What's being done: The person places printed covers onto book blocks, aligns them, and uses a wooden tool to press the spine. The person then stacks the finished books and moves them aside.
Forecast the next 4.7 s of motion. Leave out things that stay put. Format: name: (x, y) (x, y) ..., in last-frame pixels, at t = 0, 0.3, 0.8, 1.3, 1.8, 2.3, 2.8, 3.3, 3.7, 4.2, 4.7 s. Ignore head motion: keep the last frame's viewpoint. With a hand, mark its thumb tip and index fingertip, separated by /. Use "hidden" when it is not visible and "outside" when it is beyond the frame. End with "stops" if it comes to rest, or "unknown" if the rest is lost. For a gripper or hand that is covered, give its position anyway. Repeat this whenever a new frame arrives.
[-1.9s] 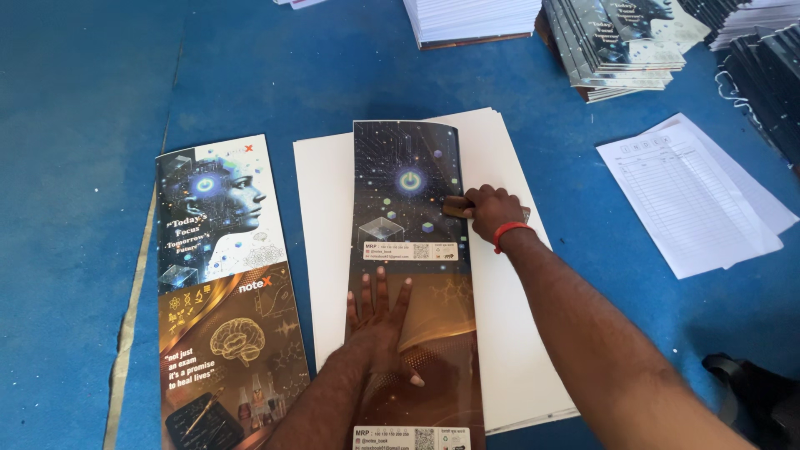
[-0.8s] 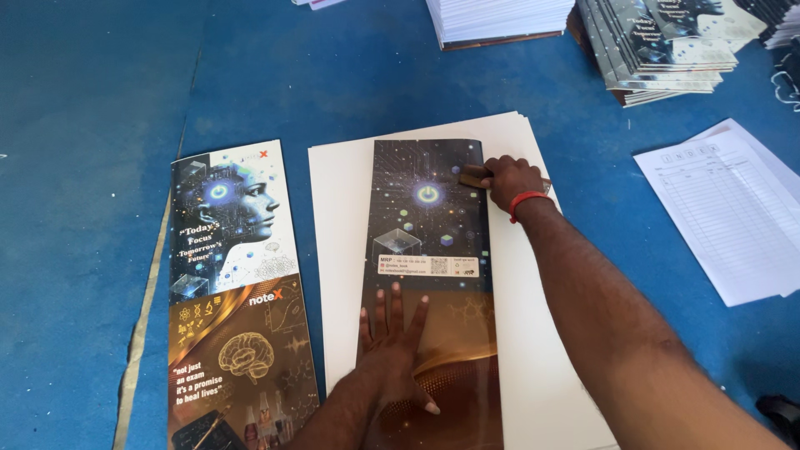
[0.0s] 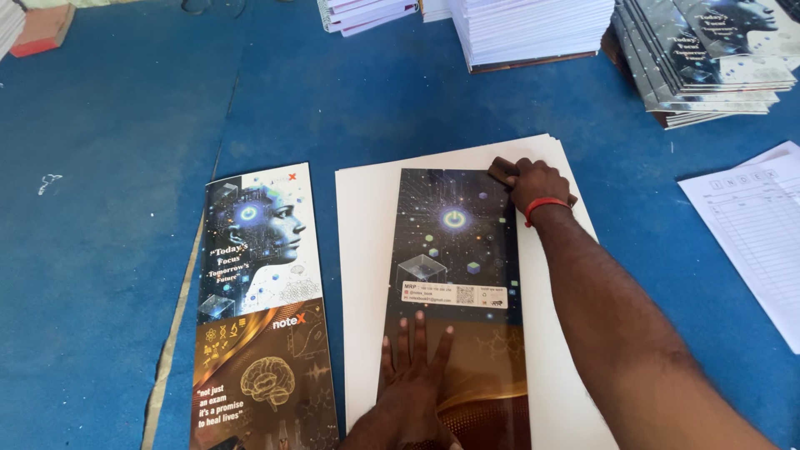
wooden pressing tool: (530, 183) (530, 179) (541, 175) (607, 207) (692, 305) (737, 388) (751, 410) stops
folded printed notebook cover: (458, 312) (457, 312) (458, 313) (450, 314) (449, 318) (455, 342) (454, 350) (489, 403) (510, 428) (472, 386) (483, 383)
left hand: outside/(445, 327) (457, 445)/(445, 327) (455, 436)/(446, 326) outside/(442, 325) outside/(441, 325) outside/(433, 381) outside/(442, 439) outside outside/(521, 435) (420, 446)/(430, 425) outside
right hand: (511, 178)/(521, 172) (511, 170)/(525, 167) (524, 164)/(541, 167) (589, 197)/(605, 196) (684, 302)/(703, 289) (704, 424)/(712, 400) outside/(559, 430) outside outside outside outside

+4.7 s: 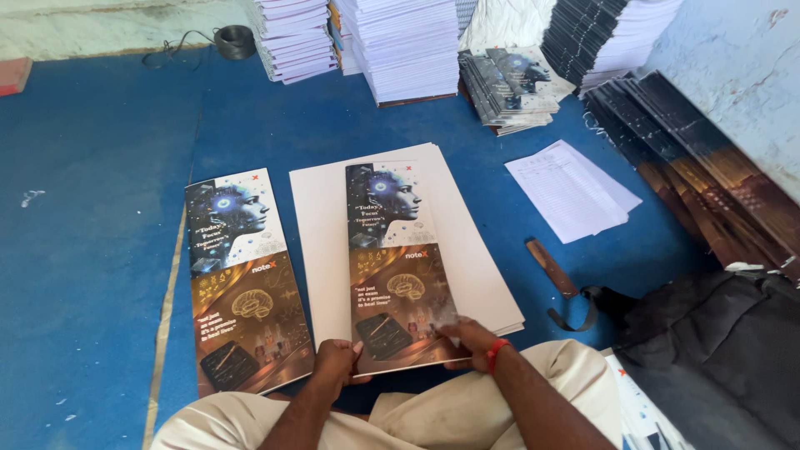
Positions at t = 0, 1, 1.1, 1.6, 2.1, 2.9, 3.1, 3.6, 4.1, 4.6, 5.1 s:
folded printed notebook cover: (395, 256) (399, 257) (401, 256) (398, 254) (397, 233) (262, 264) (251, 266) (227, 270) (338, 235) (416, 233) (412, 235)
folded printed notebook cover: (241, 273) (241, 273) (241, 273) (241, 273) (241, 273) (241, 273) (241, 273) (246, 270) (250, 268) (237, 268) (243, 166)
left hand: (362, 342)/(364, 353) (367, 354)/(376, 363) (369, 353)/(376, 361) (367, 352)/(375, 361) (338, 322)/(359, 332) (371, 401)/(359, 394) (309, 344)/(310, 344) (214, 341)/(207, 347) (217, 337)/(206, 350) (195, 332)/(183, 336) (211, 249)/(207, 252)
right hand: (445, 332)/(445, 331) (443, 333)/(445, 334) (444, 332)/(446, 334) (442, 327)/(443, 329) (451, 305)/(458, 274) (328, 315)/(333, 292) (323, 324)/(327, 296) (297, 342)/(295, 335) (411, 301)/(408, 289) (473, 306)/(487, 293) (467, 310)/(471, 294)

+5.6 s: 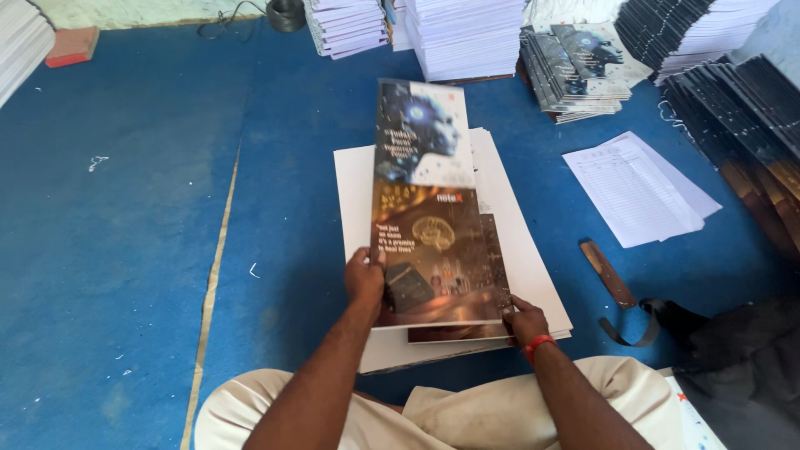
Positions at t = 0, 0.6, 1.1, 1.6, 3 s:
folded printed notebook cover: (429, 200) (443, 233) (434, 234) (437, 220) (464, 304)
left hand: (385, 254)/(382, 257) (404, 282)/(396, 286) (397, 271)/(388, 271) (363, 252)/(376, 240) (291, 280)/(290, 266)
right hand: (505, 312)/(508, 296) (492, 307)/(491, 307) (479, 321)/(479, 329) (488, 267)/(489, 223) (616, 292)/(625, 270)

